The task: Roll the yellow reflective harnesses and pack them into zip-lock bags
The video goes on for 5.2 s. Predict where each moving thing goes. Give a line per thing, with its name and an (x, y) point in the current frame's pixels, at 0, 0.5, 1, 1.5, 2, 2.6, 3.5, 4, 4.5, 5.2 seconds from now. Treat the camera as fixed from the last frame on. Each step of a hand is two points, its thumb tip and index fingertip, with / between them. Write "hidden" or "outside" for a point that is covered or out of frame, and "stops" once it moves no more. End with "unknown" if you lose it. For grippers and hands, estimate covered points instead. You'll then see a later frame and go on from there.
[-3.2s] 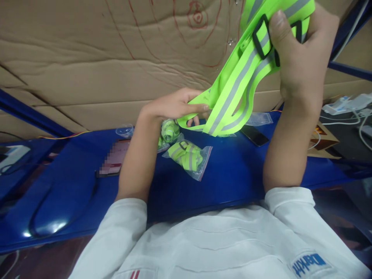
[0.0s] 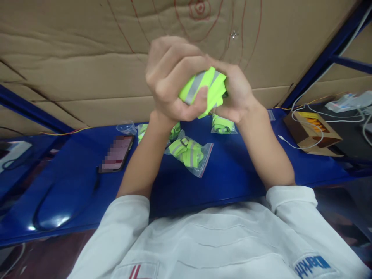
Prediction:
yellow reflective harness: (205, 90) (177, 79) (202, 55) (204, 63) (205, 69) (205, 66) (194, 68) (205, 80) (204, 75) (204, 79)
clear zip-lock bag: (264, 116) (264, 116) (264, 116) (264, 116) (264, 116) (264, 116) (240, 84) (218, 52) (225, 55) (206, 41)
right hand: (198, 59)/(184, 74) (162, 104)/(155, 58) (189, 49)/(195, 34) (188, 56)/(197, 53) (196, 56)/(196, 56) (206, 55)/(209, 47) (250, 78)/(249, 73) (222, 70)/(232, 45) (220, 63)/(212, 68) (221, 58)/(216, 59)

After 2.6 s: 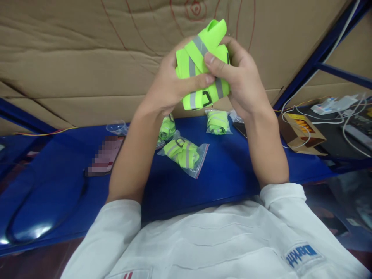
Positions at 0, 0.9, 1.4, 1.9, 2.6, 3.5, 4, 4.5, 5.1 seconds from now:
yellow reflective harness: (203, 67) (192, 68) (202, 81) (202, 76) (201, 80) (181, 41) (179, 43) (177, 39) (168, 41)
clear zip-lock bag: (237, 116) (236, 86) (215, 54) (222, 57) (205, 42) outside outside outside outside
left hand: (218, 84)/(213, 41) (207, 78)/(204, 47) (208, 84)/(211, 69) (210, 76)/(211, 65) (207, 75)/(206, 61) (180, 30)/(186, 12) (180, 31)/(185, 19) (179, 26)/(163, 4) (176, 24)/(148, 22)
right hand: (205, 56)/(208, 48) (245, 81)/(244, 76) (218, 71)/(228, 47) (217, 65)/(209, 69) (219, 59)/(214, 61) (216, 49)/(227, 31) (219, 49)/(216, 49) (223, 45)/(217, 46) (181, 101)/(180, 102)

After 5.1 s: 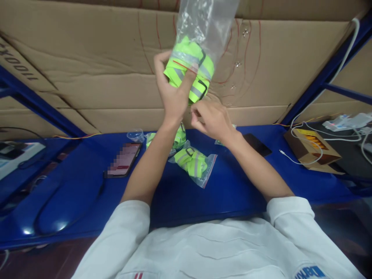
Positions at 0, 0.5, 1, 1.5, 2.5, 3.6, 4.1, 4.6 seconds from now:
yellow reflective harness: (189, 70) (208, 73) (207, 72) (212, 70) (214, 73) hidden (210, 153) (209, 157)
clear zip-lock bag: (205, 29) (231, 26) (184, 26) (198, 27) (172, 15) hidden (200, 158) (184, 161)
left hand: (198, 59)/(176, 57) (217, 92)/(197, 55) (201, 52)/(206, 40) (227, 65)/(226, 52) (183, 25)/(222, 34) (213, 171)/(217, 150) (207, 166)/(209, 142) (210, 171)/(208, 149)
right hand: (195, 114)/(193, 115) (212, 83)/(204, 84) (209, 85)/(214, 73) (229, 67)/(220, 68) (230, 65)/(227, 67) unknown

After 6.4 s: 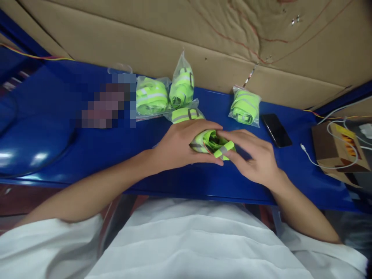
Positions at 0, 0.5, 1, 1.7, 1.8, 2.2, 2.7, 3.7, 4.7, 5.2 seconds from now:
yellow reflective harness: (208, 143) (206, 153) (203, 164) (210, 166) (215, 164) (213, 155) (237, 63) (205, 163) (206, 161) (205, 165)
clear zip-lock bag: (195, 143) (185, 151) (194, 168) (207, 171) (211, 168) (211, 158) (235, 55) (205, 163) (206, 160) (204, 163)
left hand: (226, 168)/(225, 134) (227, 172)/(220, 146) (221, 143)/(222, 139) (212, 139)/(218, 138) (213, 141)/(217, 139) (213, 128)/(215, 126) outside (206, 125)/(212, 133) (205, 126)/(209, 128) (204, 130)/(207, 131)
right hand: (223, 154)/(218, 143) (220, 161)/(211, 161) (210, 156)/(208, 133) (228, 143)/(230, 144) (231, 142)/(232, 138) (235, 136)/(229, 132) unknown

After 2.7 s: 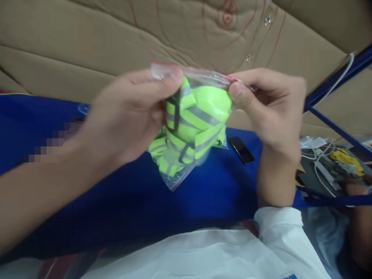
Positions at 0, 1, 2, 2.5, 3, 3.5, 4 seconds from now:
yellow reflective harness: (196, 120) (186, 190) (186, 187) (185, 191) (182, 194) (183, 200) (182, 203)
clear zip-lock bag: (195, 116) (186, 190) (186, 187) (185, 190) (181, 192) (182, 197) (181, 201)
left hand: (191, 85)/(217, 91) (183, 155)/(189, 160) (182, 156)/(187, 156) (182, 159)/(185, 159) (184, 158)/(187, 163) (186, 165)/(193, 168) (188, 167)/(190, 170)
right hand: (226, 89)/(218, 92) (213, 160)/(214, 168) (210, 161)/(216, 166) (209, 167)/(210, 168) (205, 171)/(206, 171) (204, 176)/(205, 176) (201, 178)/(201, 178)

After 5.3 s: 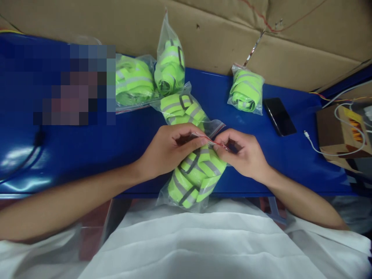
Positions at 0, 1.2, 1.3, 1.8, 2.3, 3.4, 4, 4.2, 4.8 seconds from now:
yellow reflective harness: (195, 177) (205, 175) (206, 174) (204, 179) (203, 179) (202, 180) (205, 169) (209, 155) (211, 147)
clear zip-lock bag: (194, 175) (205, 175) (206, 174) (204, 178) (202, 179) (202, 180) (204, 168) (209, 155) (211, 146)
bagged rolled yellow harness: (246, 91) (246, 91) (245, 90) (238, 110) hidden (229, 101) (226, 102) (233, 91) (233, 91)
left hand: (210, 140)/(207, 144) (210, 135)/(216, 136) (210, 136)/(214, 137) (211, 137)/(215, 141) (209, 138)/(214, 142) (210, 140)/(213, 146) (205, 122)/(208, 129) (195, 113)/(199, 119) (210, 136)/(207, 109)
right hand: (215, 147)/(215, 149) (254, 91)/(243, 98) (243, 79)/(242, 80) (236, 83)/(238, 70) unknown

